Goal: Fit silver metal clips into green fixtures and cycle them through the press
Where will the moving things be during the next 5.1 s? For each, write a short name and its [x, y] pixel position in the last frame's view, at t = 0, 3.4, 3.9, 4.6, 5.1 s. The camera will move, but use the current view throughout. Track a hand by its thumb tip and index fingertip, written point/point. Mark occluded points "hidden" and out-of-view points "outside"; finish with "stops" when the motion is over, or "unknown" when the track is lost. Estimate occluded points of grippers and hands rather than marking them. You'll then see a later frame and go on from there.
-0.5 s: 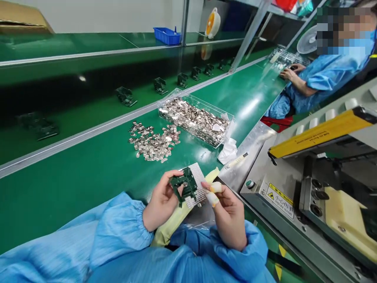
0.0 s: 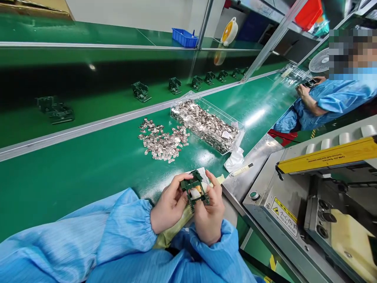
green plastic fixture: hidden [122, 92] [134, 93] stops
green plastic fixture: [56, 109] [56, 109] [56, 109] [107, 137] [181, 191]
small silver metal clip: hidden hidden hidden [177, 149] [199, 199]
left hand: [189, 192]/[192, 179] [136, 96]/[115, 87] [87, 120]/[45, 93] [133, 151]/[116, 135] [190, 199]/[178, 174]
right hand: [198, 192]/[194, 188] [211, 217]/[208, 215] [218, 188]/[216, 181] [182, 150]/[181, 150] [204, 204]/[202, 200]

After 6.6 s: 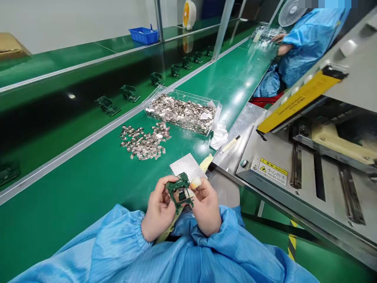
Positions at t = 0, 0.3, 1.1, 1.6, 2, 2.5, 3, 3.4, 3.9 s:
green plastic fixture: [180, 192] [183, 181] [197, 157] [194, 154] [190, 157] [191, 160] [196, 164] [201, 168] outside
left hand: [181, 193]/[177, 181] [183, 181]/[177, 170] [193, 161]/[193, 151] [193, 158]/[191, 148] [193, 160]/[188, 151] [192, 166]/[189, 154] [192, 171]/[192, 158] [200, 173]/[199, 159] [349, 193]/[366, 164]
right hand: [182, 191]/[188, 189] [217, 179]/[213, 179] [206, 181]/[205, 192] [210, 195]/[209, 197] [220, 179]/[216, 176] [195, 165]/[195, 162] [197, 163]/[204, 154] [208, 180]/[213, 149] outside

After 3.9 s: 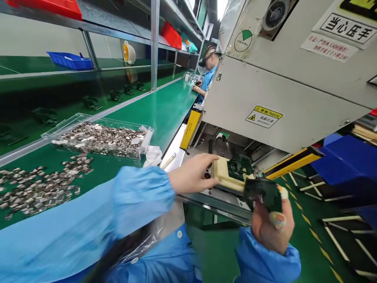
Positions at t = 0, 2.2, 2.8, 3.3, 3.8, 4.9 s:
green plastic fixture: [240, 167] outside outside stops
green plastic fixture: [263, 194] hidden hidden hidden hidden [211, 143]
green plastic fixture: hidden hidden hidden hidden [62, 213] [102, 222]
small silver metal clip: hidden hidden [73, 169] [102, 171] [102, 209] hidden
left hand: [216, 182]/[221, 160] outside outside outside [76, 224]/[63, 204] [93, 227]/[97, 210]

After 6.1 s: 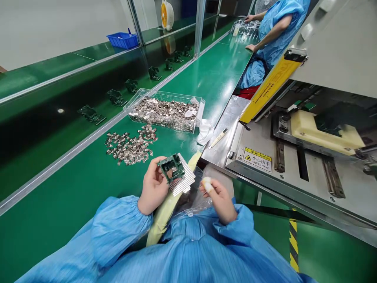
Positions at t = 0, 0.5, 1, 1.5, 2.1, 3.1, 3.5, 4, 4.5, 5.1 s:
green plastic fixture: [171, 169] [188, 161] [189, 161] [165, 148] [119, 152] [184, 155] [175, 150] [173, 159] [178, 162] [182, 163]
left hand: [176, 169]/[168, 161] [188, 166]/[186, 154] [186, 166]/[186, 154] [173, 151]/[162, 149] [131, 156]/[117, 155] [187, 160]/[182, 149] [179, 153]/[173, 147] [177, 160]/[174, 154] [179, 164]/[177, 154] [181, 166]/[181, 156]
right hand: [203, 182]/[200, 183] [183, 192]/[187, 196] [187, 191]/[189, 197] [185, 196]/[192, 203] [188, 166]/[184, 166] [196, 184]/[197, 196] [206, 192]/[197, 181] [192, 170]/[195, 170] [189, 168]/[183, 164] [186, 165]/[190, 153]

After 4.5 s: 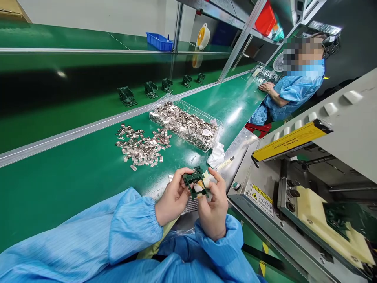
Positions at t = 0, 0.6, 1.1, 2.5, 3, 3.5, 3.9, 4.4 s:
green plastic fixture: [336, 218] [336, 218] [336, 218] hidden [207, 157] [80, 108] [91, 106] [91, 106]
green plastic fixture: [196, 183] [198, 184] [306, 257] hidden hidden hidden hidden hidden
left hand: [194, 184]/[193, 173] [195, 187]/[196, 175] [277, 223]/[287, 208] unknown
right hand: [202, 190]/[198, 185] [201, 187]/[205, 176] outside/[319, 237] unknown

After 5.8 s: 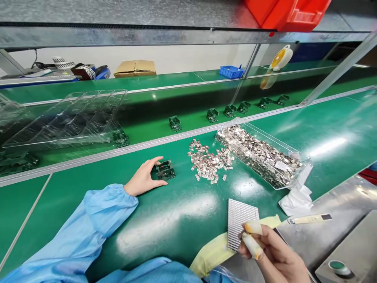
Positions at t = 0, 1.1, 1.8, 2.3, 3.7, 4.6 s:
green plastic fixture: [164, 170] [236, 234] [234, 239] [233, 241] [270, 223] [255, 220]
left hand: [167, 182]/[164, 157] [235, 245]/[236, 219] [228, 237]/[230, 223] [231, 243]/[231, 226] [265, 227]/[265, 210] [254, 222]/[251, 208]

